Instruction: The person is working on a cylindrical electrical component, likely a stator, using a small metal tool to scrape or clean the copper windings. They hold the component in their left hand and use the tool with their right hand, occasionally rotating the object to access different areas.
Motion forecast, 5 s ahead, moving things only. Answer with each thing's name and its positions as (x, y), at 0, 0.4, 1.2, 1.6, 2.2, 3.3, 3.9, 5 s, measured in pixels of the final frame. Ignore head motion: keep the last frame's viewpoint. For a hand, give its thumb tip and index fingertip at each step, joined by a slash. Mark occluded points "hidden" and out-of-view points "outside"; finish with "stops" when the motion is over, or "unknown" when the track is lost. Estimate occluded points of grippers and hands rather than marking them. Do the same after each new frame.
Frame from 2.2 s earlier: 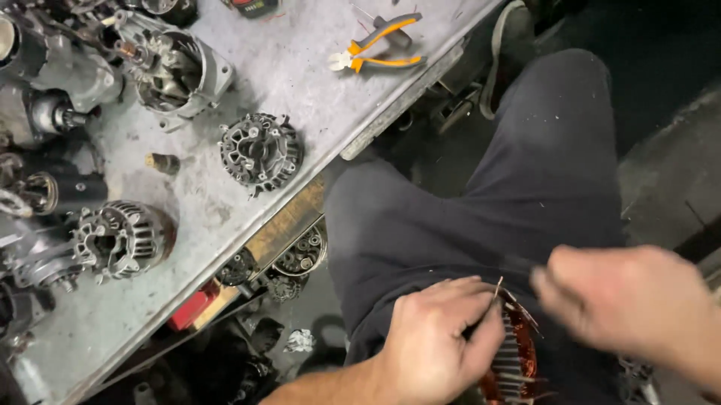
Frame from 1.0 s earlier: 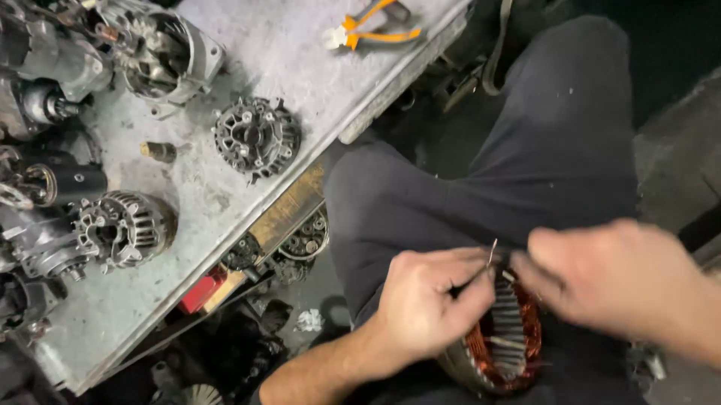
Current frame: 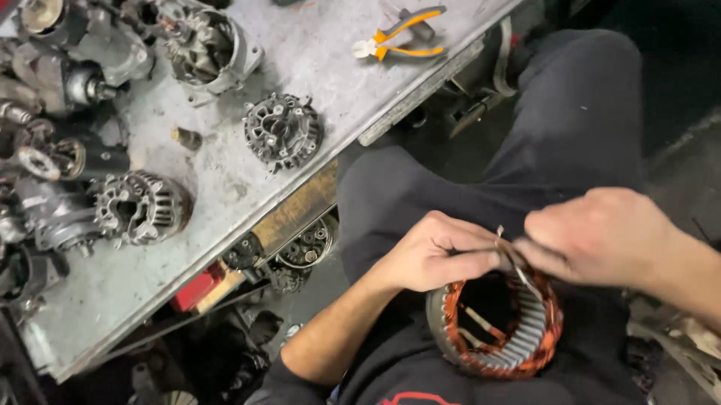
stator with copper windings: (496, 315) (486, 322) (493, 321) (512, 338) (506, 325) (472, 315) (464, 351) (452, 359)
small flat metal scraper blade: (514, 244) (506, 251) (516, 212) (521, 262) (519, 238) (507, 232) hidden (463, 236)
left hand: (489, 260)/(504, 254) (479, 265)/(492, 257) (490, 268)/(498, 259) (503, 284)/(498, 279) (495, 286)/(494, 275) (446, 251)/(461, 233) (446, 277)/(461, 287) (441, 301)/(455, 313)
right hand: (515, 248)/(554, 238) (511, 246)/(550, 238) (515, 230)/(563, 230) (516, 261)/(563, 262) (511, 260)/(557, 258) (508, 252)/(519, 251) (496, 249)/(510, 243) (472, 252)/(497, 239)

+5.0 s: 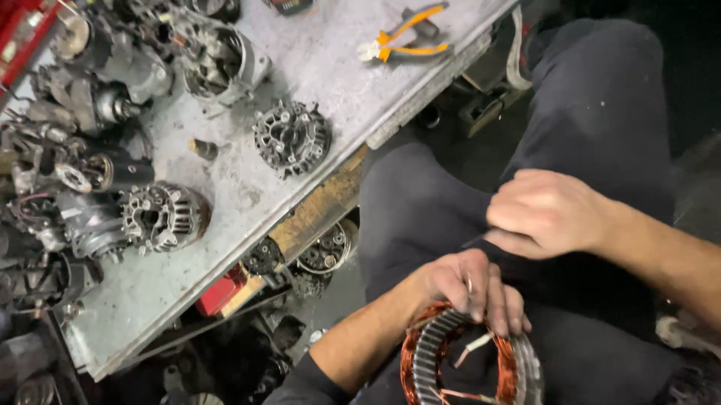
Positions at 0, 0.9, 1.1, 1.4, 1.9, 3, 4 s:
stator with copper windings: (470, 362) (480, 350) (479, 355) (482, 351) (482, 346) (581, 136) (591, 119)
small flat metal scraper blade: (479, 239) hidden hidden hidden hidden (672, 179) outside
left hand: (460, 304)/(473, 315) (477, 292)/(492, 304) (477, 300)/(494, 310) (478, 296)/(496, 308) (481, 294)/(495, 307) (604, 26)/(624, 28) (563, 120)/(571, 75)
right hand: (489, 254)/(514, 241) (501, 264)/(541, 258) (502, 267)/(541, 259) (512, 260)/(550, 252) (509, 260)/(548, 253) (620, 192)/(681, 161) (681, 102)/(719, 87)

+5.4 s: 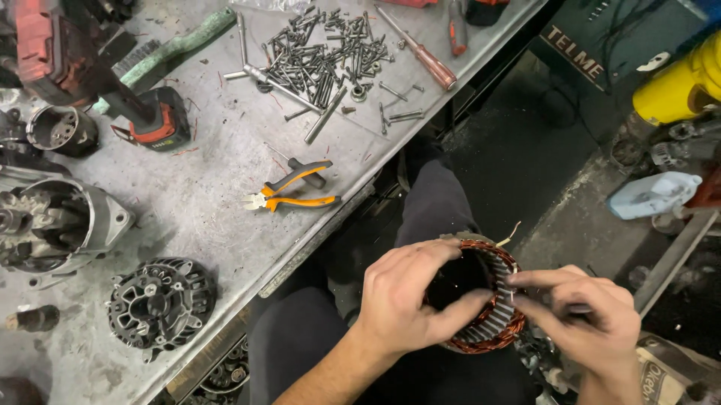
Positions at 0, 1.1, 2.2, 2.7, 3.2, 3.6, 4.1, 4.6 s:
stator with copper windings: (471, 295) (471, 294) (473, 293) (456, 255) (450, 240) (458, 281) (449, 304) (438, 309)
small flat metal scraper blade: (577, 311) (568, 261) (565, 267) (531, 230) (539, 230) (569, 286) (557, 301) (535, 302)
left hand: (476, 283)/(454, 252) (437, 263)/(439, 244) (460, 264)/(455, 250) (443, 265)/(423, 227) (453, 265)/(450, 260) (497, 321)/(473, 311) (452, 298)/(425, 282) (414, 291)/(408, 303)
right hand: (519, 298)/(556, 310) (521, 271)/(551, 269) (519, 256)/(541, 267) (493, 225)/(501, 219) (493, 224)/(504, 227) (507, 268)/(529, 283) (488, 301)/(520, 304) (467, 328)/(505, 309)

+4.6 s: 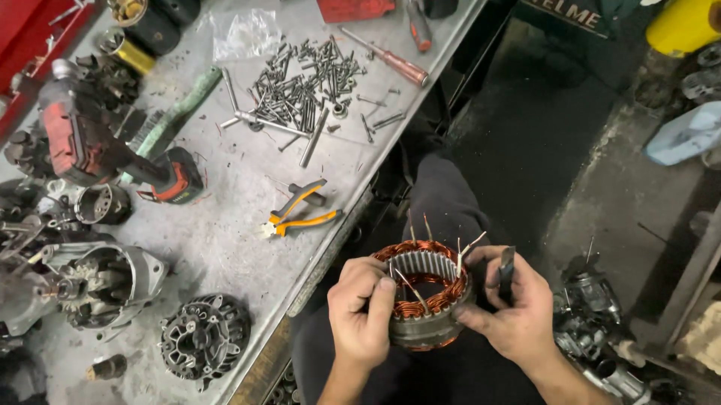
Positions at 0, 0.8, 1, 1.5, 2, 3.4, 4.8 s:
stator with copper windings: (421, 295) (404, 293) (403, 293) (405, 295) (407, 300) (400, 370) (483, 314)
small flat metal scraper blade: (506, 273) (490, 271) (489, 271) (491, 271) (495, 276) (326, 156) (326, 156)
left hand: (390, 281)/(388, 293) (349, 269)/(367, 285) (347, 270)/(372, 272) (354, 279)/(366, 279) (366, 301)/(364, 306) (338, 363)/(354, 368) (474, 353)/(457, 334)
right hand: (456, 310)/(492, 286) (450, 306)/(479, 285) (449, 306)/(478, 286) (453, 307)/(481, 287) (460, 313)/(484, 293) (460, 264)/(454, 214) (547, 271)/(473, 252)

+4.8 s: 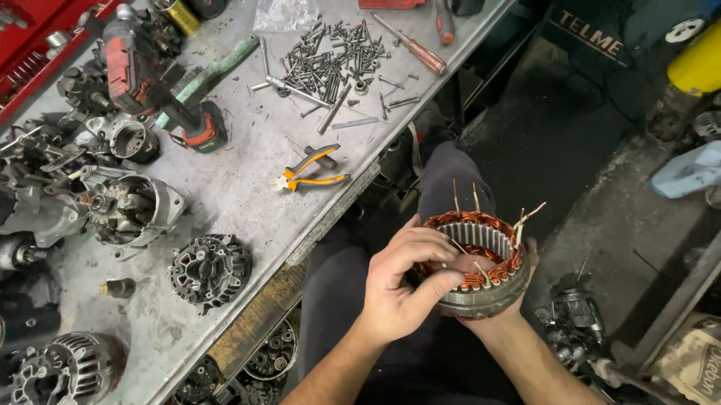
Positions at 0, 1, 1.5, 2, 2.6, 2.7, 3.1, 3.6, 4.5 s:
stator with copper windings: (473, 266) (467, 270) (503, 255) (445, 238) (366, 222) (359, 218) (345, 204) (346, 220) (414, 234)
small flat metal scraper blade: (355, 123) (355, 123) (355, 123) (355, 123) (355, 123) (355, 123) (345, 122) (416, 119) hidden
left hand: (459, 277)/(446, 258) (442, 203)/(445, 195) (509, 267)/(501, 223) unknown
right hand: (539, 244)/(473, 223) (550, 355)/(505, 338) (522, 314)/(480, 301) (486, 279)/(438, 262) (387, 109)/(389, 114) (364, 120)/(365, 110) (364, 124)/(364, 122) (434, 133)/(425, 141) (415, 274)/(445, 215)

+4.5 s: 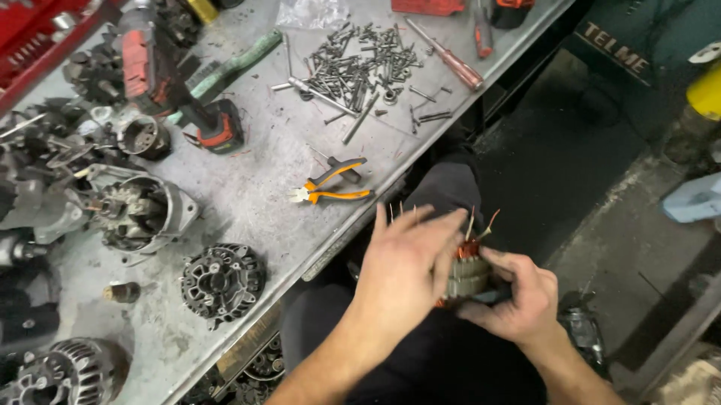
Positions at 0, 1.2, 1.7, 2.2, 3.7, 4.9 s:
stator with copper windings: (462, 273) (441, 239) (434, 251) (439, 258) (440, 259) (452, 255)
small flat metal scraper blade: hidden (547, 194) (522, 222) (530, 232) (534, 239) (549, 240)
left hand: (451, 242)/(460, 213) (503, 229)/(484, 233) (508, 235)/(487, 251) (510, 236)/(490, 256) (514, 248)/(497, 262) (522, 251)/(507, 252)
right hand: (453, 308)/(489, 249) (528, 208)/(537, 203) (534, 220)/(542, 213) (539, 224)/(572, 237) (531, 229)/(563, 236) (530, 242)/(570, 251)

